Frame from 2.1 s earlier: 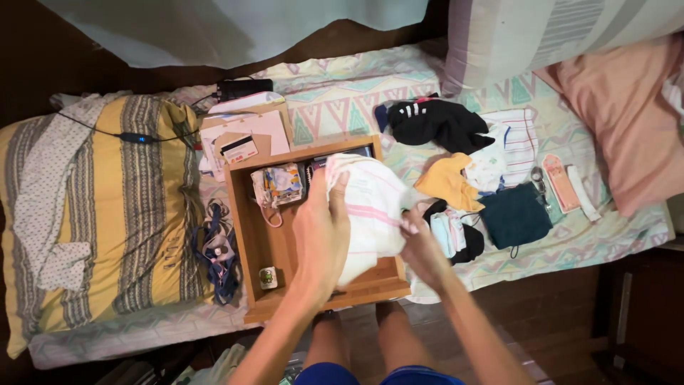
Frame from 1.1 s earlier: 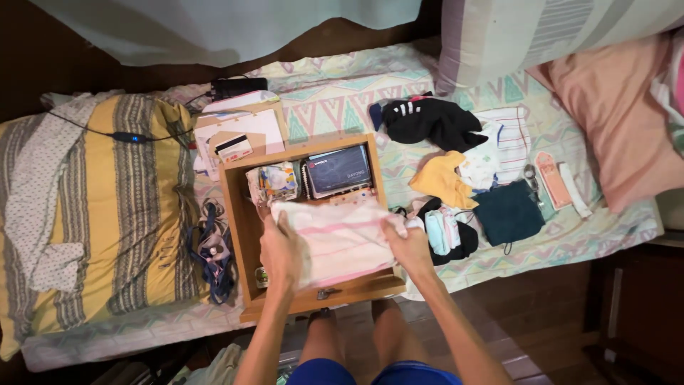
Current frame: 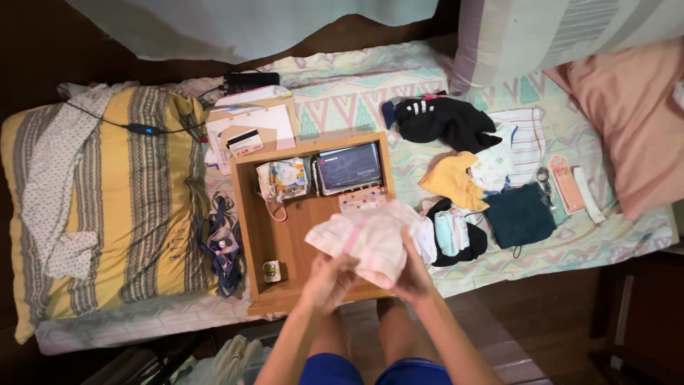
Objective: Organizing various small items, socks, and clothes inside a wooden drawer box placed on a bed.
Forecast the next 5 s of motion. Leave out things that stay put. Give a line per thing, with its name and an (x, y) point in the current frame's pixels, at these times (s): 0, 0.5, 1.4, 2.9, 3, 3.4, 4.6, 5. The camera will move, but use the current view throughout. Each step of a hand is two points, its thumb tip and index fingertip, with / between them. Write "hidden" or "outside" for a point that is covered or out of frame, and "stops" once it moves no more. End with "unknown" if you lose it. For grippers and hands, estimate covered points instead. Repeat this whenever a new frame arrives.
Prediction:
white towel with pink stripes: (366, 240) (374, 246) (367, 207) (346, 233) (347, 227) (345, 228) (344, 200) (339, 200)
left hand: (354, 259)/(351, 243) (334, 240)/(342, 240) (346, 219)/(345, 214) (339, 242)/(349, 222) (337, 227)/(340, 211) (344, 247)/(338, 238) (352, 231)/(337, 215) (348, 225)/(341, 211)
right hand: (410, 231)/(378, 229) (403, 252)/(398, 248) (402, 218)/(400, 215) (363, 268)/(375, 231) (368, 263)/(372, 248) (358, 277)/(342, 271) (368, 216)/(376, 202) (370, 211)/(363, 189)

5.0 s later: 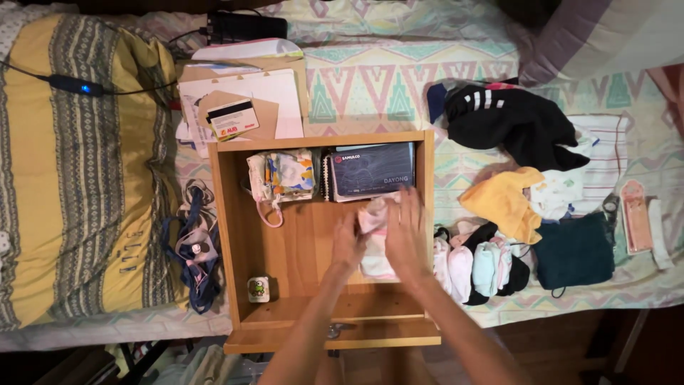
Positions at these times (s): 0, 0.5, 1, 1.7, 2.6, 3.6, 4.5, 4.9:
white towel with pink stripes: (376, 235) (365, 241) (376, 226) (430, 251) stops
yellow cloth: (504, 202) (504, 202) (504, 202) (504, 202) (509, 225) (429, 256) (505, 319) (512, 305)
left hand: (367, 233)/(361, 215) (342, 245)/(336, 238) (362, 246)/(358, 214) (389, 254)/(389, 218) (499, 222)/(510, 227) (379, 210)/(381, 208) (520, 311)/(539, 292) (480, 340)/(544, 308)
right hand: (402, 228)/(398, 198) (386, 220)/(397, 217) (397, 237)/(392, 210) (472, 236)/(489, 215) (515, 293)/(539, 295) (492, 354)/(478, 333) (551, 303)/(549, 282) (581, 308)/(592, 296)

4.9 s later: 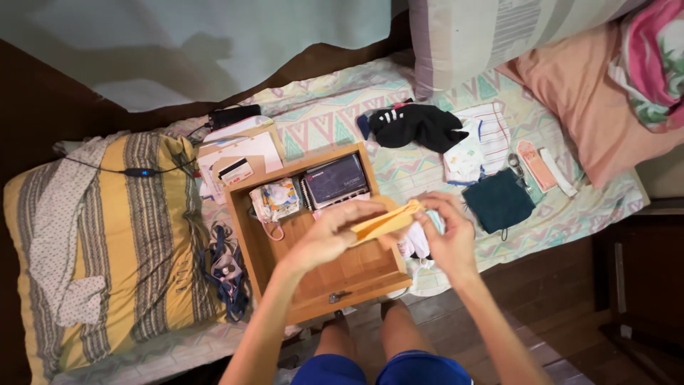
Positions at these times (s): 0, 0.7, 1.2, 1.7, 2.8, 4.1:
yellow cloth: (383, 222) (384, 232) (348, 215) (351, 246) (344, 244) (327, 247)
left hand: (357, 239)/(382, 209) (387, 197)/(387, 185) (286, 170)/(284, 166) (275, 227)/(273, 224) (329, 238)/(322, 229) (322, 245)/(332, 243)
right hand: (418, 211)/(422, 203) (384, 243)/(385, 227) (415, 239)/(414, 226) (419, 228)/(422, 237) (350, 277)/(343, 243) (348, 242)/(352, 226)

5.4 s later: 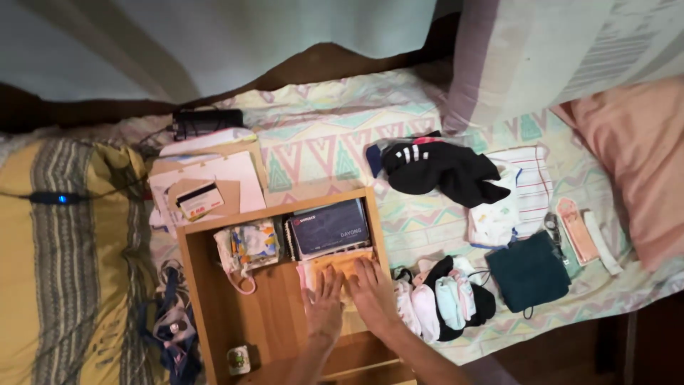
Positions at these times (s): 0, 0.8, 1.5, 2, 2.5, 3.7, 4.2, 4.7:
yellow cloth: (342, 276) (341, 285) (330, 284) (343, 284) stops
long black sock with white stripes: (416, 169) (406, 187) (405, 183) (428, 226) (411, 225) (414, 238) (521, 205) (550, 195)
long black sock with white stripes: (470, 178) (463, 171) (442, 201) (468, 218) (457, 236) (478, 195) (653, 196) outside
navy and gray sock: (374, 158) (374, 158) (368, 160) (381, 197) (406, 205) stops
left hand: (341, 302)/(338, 271) (335, 292)/(325, 270) (375, 273)/(371, 265) (429, 232)/(423, 233) (394, 242)/(393, 230) (403, 218)/(407, 204) (674, 111)/(644, 79) unknown
right hand: (361, 286)/(361, 267) (433, 225)/(429, 196) (442, 176)/(438, 143) (448, 257)/(448, 233) (418, 253)/(426, 218) (515, 179)/(512, 168) outside unknown

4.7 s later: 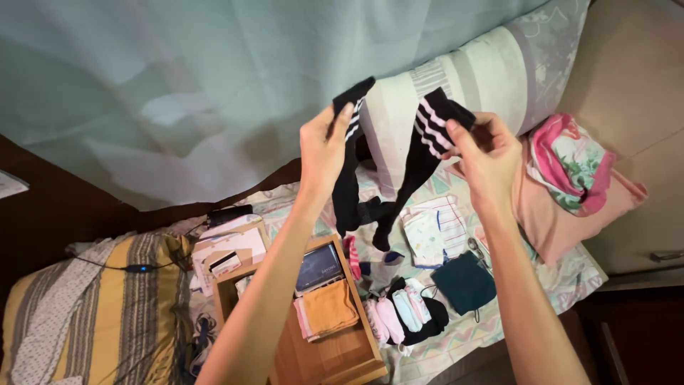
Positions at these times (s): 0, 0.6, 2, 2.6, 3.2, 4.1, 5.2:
long black sock with white stripes: (346, 176) (371, 183) (367, 245) (358, 236) stops
long black sock with white stripes: (417, 166) (388, 177) (379, 213) (412, 229) (378, 257) (374, 283) (340, 284)
left hand: (347, 109)/(345, 123) (373, 138)/(382, 136) (363, 183)/(362, 169) (337, 298)/(334, 284) (339, 282)/(343, 276) (350, 286)/(355, 284) (341, 289)/(345, 280)
right hand: (453, 124)/(457, 126) (402, 151)/(405, 147) (396, 181)/(398, 169) (518, 136)/(536, 127) (421, 219)/(430, 202) (392, 246)/(387, 235) (351, 274)/(348, 270)

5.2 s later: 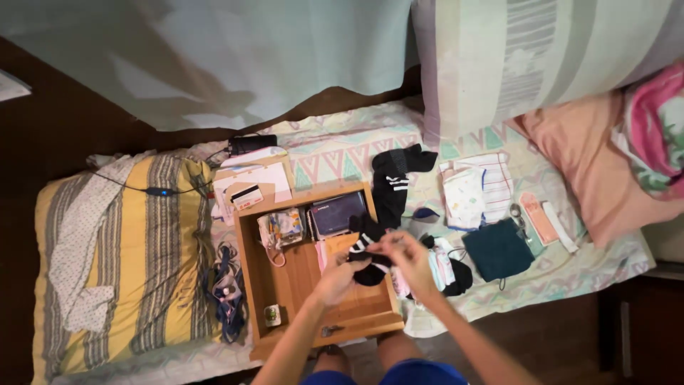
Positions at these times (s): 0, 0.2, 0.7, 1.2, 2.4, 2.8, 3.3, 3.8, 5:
long black sock with white stripes: (390, 194) (390, 194) (385, 195) (427, 202) (389, 245) (395, 229) (405, 225) (441, 203) (414, 229)
long black sock with white stripes: (369, 255) (365, 245) (354, 238) (357, 228) (332, 216) (305, 206) (340, 207) (378, 183) (362, 228)
left hand: (369, 259)/(373, 248) (366, 252)/(369, 248) (357, 253)/(354, 229) (353, 227)/(351, 220) (345, 204)/(345, 203) (315, 198)/(313, 199) (351, 199)/(350, 197) (389, 196)/(378, 197) (382, 153)/(386, 146)
right hand: (384, 246)/(381, 241) (391, 215)/(389, 205) (395, 223)/(397, 190) (437, 202)/(432, 205) (419, 277)/(417, 271) (471, 244)/(466, 232) (473, 207)/(469, 189) (542, 163)/(543, 145) (431, 176)/(422, 162)

